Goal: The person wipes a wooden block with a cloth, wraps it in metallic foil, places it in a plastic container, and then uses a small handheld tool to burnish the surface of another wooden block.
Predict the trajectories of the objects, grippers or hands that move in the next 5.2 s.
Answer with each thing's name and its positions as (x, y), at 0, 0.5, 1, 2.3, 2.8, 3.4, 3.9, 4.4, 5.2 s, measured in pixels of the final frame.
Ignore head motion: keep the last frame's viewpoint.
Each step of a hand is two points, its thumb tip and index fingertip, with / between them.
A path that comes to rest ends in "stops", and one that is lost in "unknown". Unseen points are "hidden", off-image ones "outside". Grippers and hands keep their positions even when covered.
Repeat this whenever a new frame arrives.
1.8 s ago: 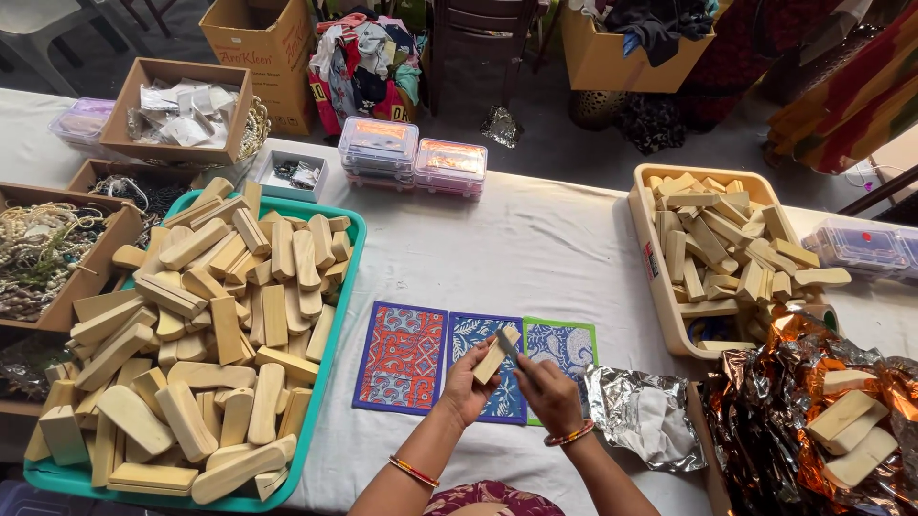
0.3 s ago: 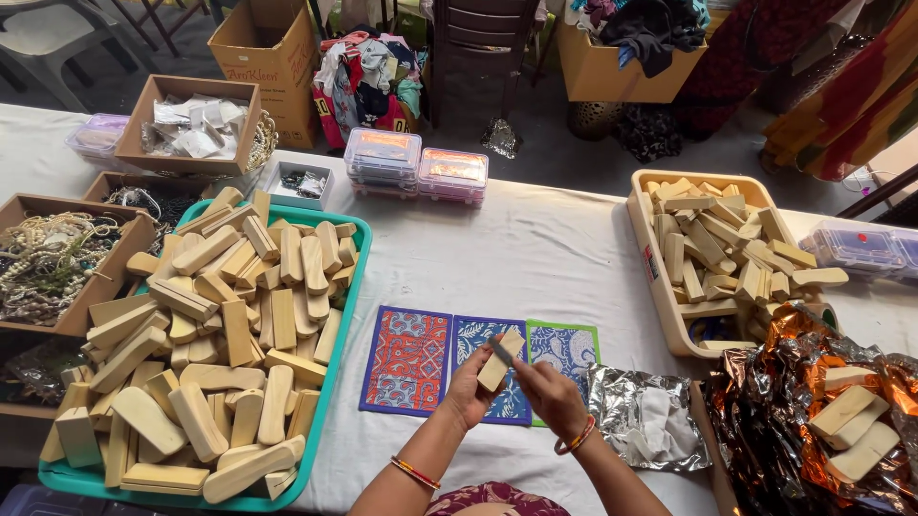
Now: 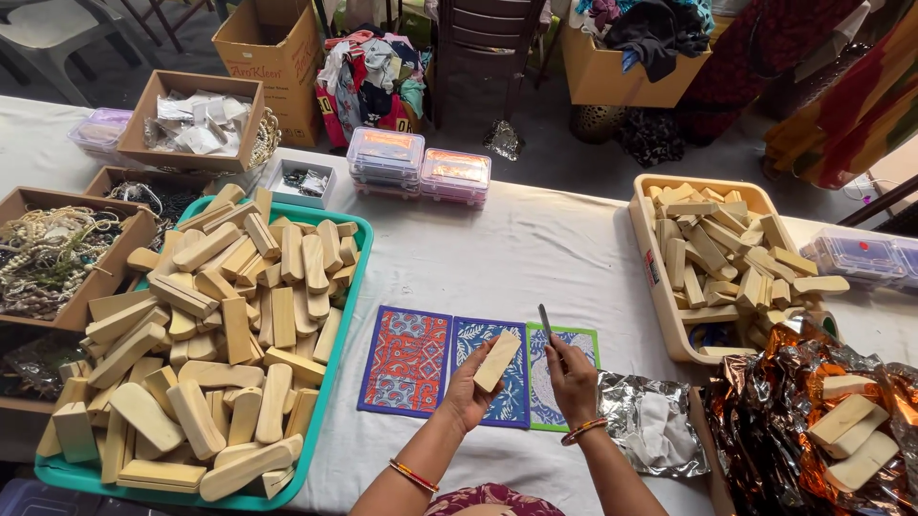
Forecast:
pale wooden block: (496, 361) (496, 365) (498, 361) (500, 360) (501, 358) (471, 362) (471, 362) (471, 362) hidden
pale wooden block: hidden hidden hidden hidden hidden hidden (434, 325) (497, 372) (486, 376)
flat gray metal file: (546, 325) (519, 347) (535, 329) (498, 375) (521, 362) (549, 367) (516, 349) (503, 379) (507, 359)
left hand: (487, 349)/(498, 341) (490, 352)/(500, 340) (489, 349)/(507, 346) (488, 352)/(500, 344) (486, 350)/(496, 347) (244, 320)/(185, 307) (448, 331)/(432, 310) (490, 350)/(500, 349) (484, 352)/(496, 343)
right hand: (535, 360)/(537, 342) (516, 389)/(513, 367) (532, 365)/(535, 348) (518, 392)/(516, 370) (528, 386)/(526, 370) (543, 388)/(545, 378) (523, 377)/(520, 353) (523, 404)/(515, 381) (523, 389)/(516, 362)

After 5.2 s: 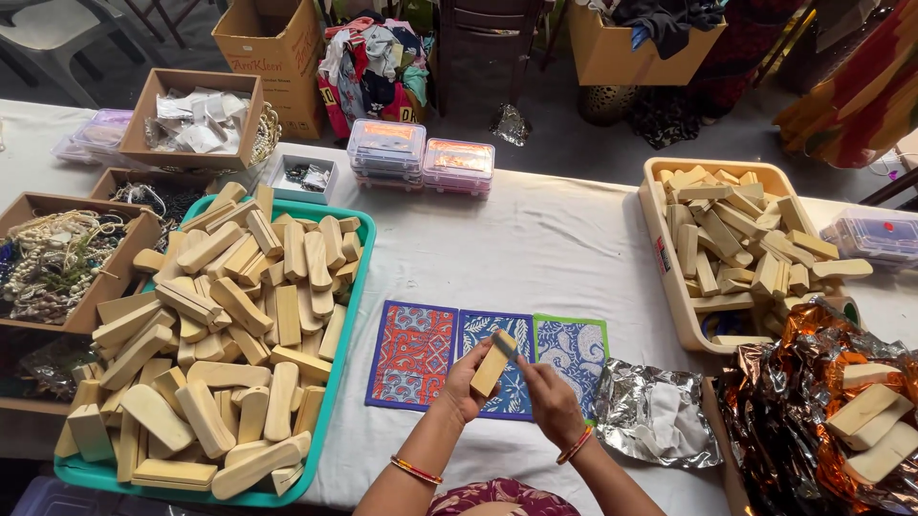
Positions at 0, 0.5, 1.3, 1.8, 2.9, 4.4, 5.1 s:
flat gray metal file: (511, 351) (534, 326) (483, 370) (473, 381) (514, 337) (488, 369) (536, 335)
left hand: (488, 344)/(499, 334) (477, 334)/(495, 334) (436, 331)/(493, 329) (485, 345)/(496, 331) stops
right hand: (527, 381)/(519, 354) (543, 355)/(544, 332) (500, 393)/(494, 363) (497, 401)/(482, 377) (527, 363)/(523, 338) (508, 395)/(498, 369) (543, 368)/(540, 342)

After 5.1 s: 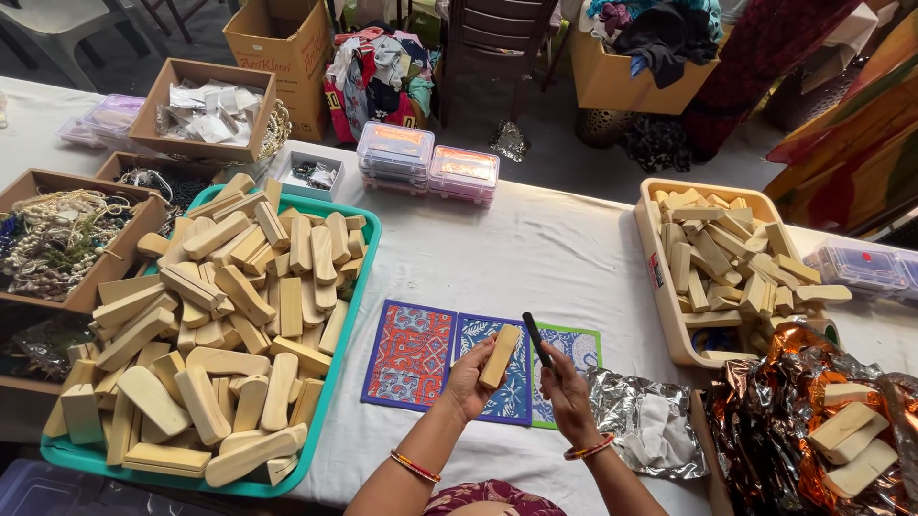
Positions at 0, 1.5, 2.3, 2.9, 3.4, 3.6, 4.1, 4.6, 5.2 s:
flat gray metal file: (536, 338) (487, 377) (517, 345) (475, 381) (481, 371) (478, 373) (485, 367) (486, 384) (494, 377)
right hand: (542, 371)/(540, 346) (505, 399)/(497, 378) (525, 368)/(525, 351) (494, 402)/(485, 381) (500, 390)/(493, 370) (498, 395)/(489, 373) (506, 389)/(500, 367) (508, 403)/(497, 383) (514, 397)/(509, 376)

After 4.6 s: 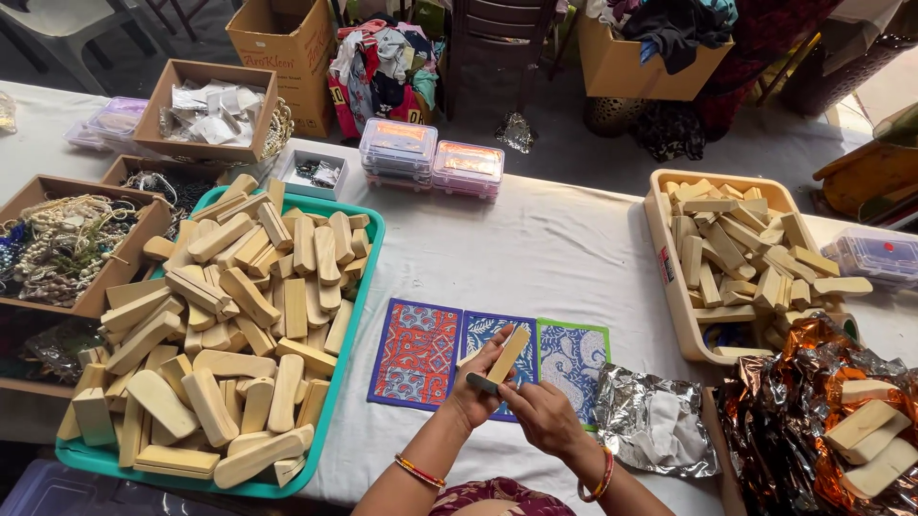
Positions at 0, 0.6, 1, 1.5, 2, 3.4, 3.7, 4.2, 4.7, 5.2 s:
pale wooden block: (506, 357) (504, 357) (501, 361) (501, 357) (502, 363) (497, 375) (497, 377) (497, 370) stops
flat gray metal file: (488, 386) (496, 380) (555, 339) (544, 353) (527, 334) (516, 353) (514, 344) (508, 343) (520, 338) (529, 327)
left hand: (500, 345)/(511, 328) (493, 343)/(508, 342) (491, 349)/(504, 336) (490, 347)/(502, 334) (493, 350)/(503, 334) (490, 349)/(503, 341) (488, 356)/(501, 346) (487, 359)/(494, 335) (495, 359)/(507, 336) (492, 357)/(506, 339)
right hand: (510, 404)/(498, 384) (516, 398)/(511, 377) (569, 363)/(564, 343) (540, 357)/(538, 351) (536, 359)/(530, 347) (527, 371)/(523, 346) (530, 371)/(524, 350) (523, 379)/(519, 363) (540, 369)/(539, 355) (536, 359)/(536, 349)

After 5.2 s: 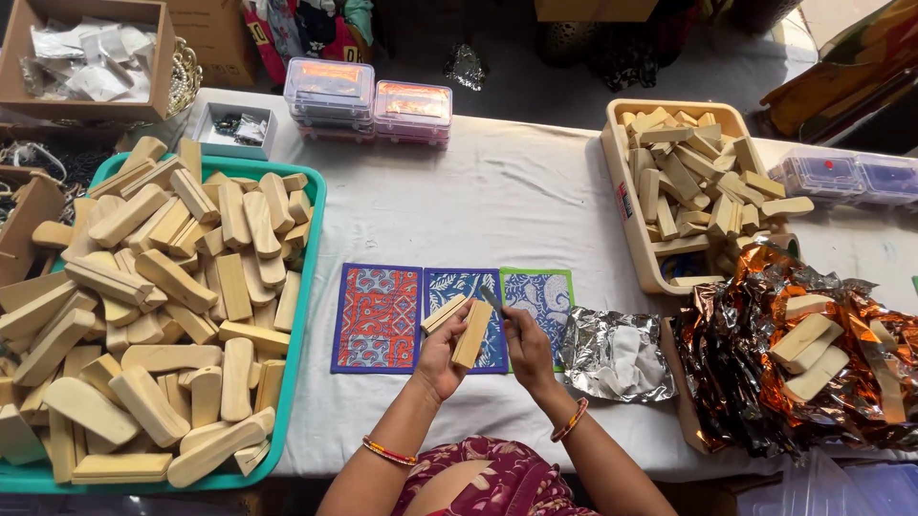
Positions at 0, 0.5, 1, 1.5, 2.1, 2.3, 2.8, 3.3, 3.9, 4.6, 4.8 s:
pale wooden block: (445, 312) (456, 320) (465, 326) (472, 324) (484, 326) (494, 332) (494, 332) (491, 331) (493, 330) hidden hidden
pale wooden block: (472, 334) (467, 317) (442, 331) (459, 328) (481, 337) (487, 343) (486, 343) (485, 342) (487, 341) hidden hidden
flat gray metal file: (495, 302) (548, 303) (571, 306) (571, 306) (571, 306) (571, 306) (571, 306) (571, 306) hidden hidden hidden
white cloth: (627, 358) (627, 358) (627, 358) (627, 358) (627, 358) (627, 358) (627, 358) (635, 356) (666, 351) (508, 325) (514, 322)
left hand: (461, 322)/(475, 302) (457, 312)/(460, 297) (435, 316)/(443, 311) (446, 309)/(458, 302) (476, 344)/(458, 293) (464, 351)/(477, 322) (463, 350)/(475, 322) (461, 349)/(474, 323) (462, 348)/(475, 323) (459, 341)/(459, 296) (461, 351)/(466, 296)
right hand: (507, 320)/(506, 310) (538, 319)/(557, 297) (473, 337)/(475, 318) (479, 334)/(471, 325) (497, 353)/(493, 323) (517, 338)/(522, 310) (600, 362)/(621, 346) (576, 326)/(584, 326) (673, 360)/(673, 352) (470, 347)/(472, 314) (477, 335)/(481, 311)

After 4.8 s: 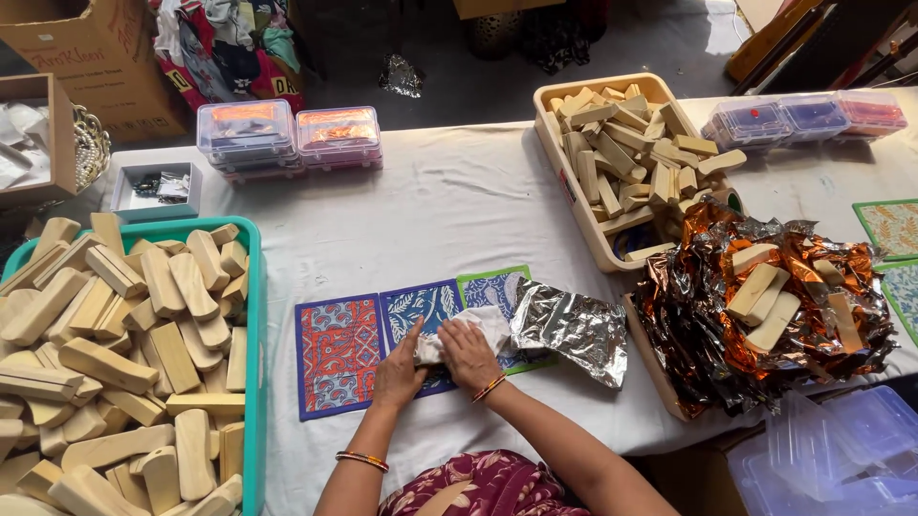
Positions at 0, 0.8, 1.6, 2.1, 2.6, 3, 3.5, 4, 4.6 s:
pale wooden block: hidden hidden hidden hidden hidden hidden (444, 362) (448, 354) (452, 344)
white cloth: (470, 333) (462, 330) (463, 324) (465, 323) (460, 334) (454, 338) (454, 325) (437, 342) (442, 320)
silver foil sheet: (569, 330) (569, 330) (569, 330) (511, 268) (591, 303) (590, 312) stops
rounded pale wooden block: hidden hidden (576, 230) (518, 297) (581, 334) stops
left hand: (426, 372)/(419, 316) (426, 372)/(433, 339) (426, 371)/(433, 335) (425, 370)/(431, 335) (424, 372)/(430, 337) (423, 372)/(428, 335) (443, 374)/(401, 322) (441, 349)/(452, 354) (445, 346)/(451, 328)
right hand: (439, 352)/(438, 328) (632, 240)/(624, 213) (580, 241)/(591, 218) (520, 300)/(534, 274) (605, 334)/(608, 331) (467, 348)/(466, 325) (456, 336)/(452, 318) (449, 347)/(453, 318) (458, 324)/(460, 298)

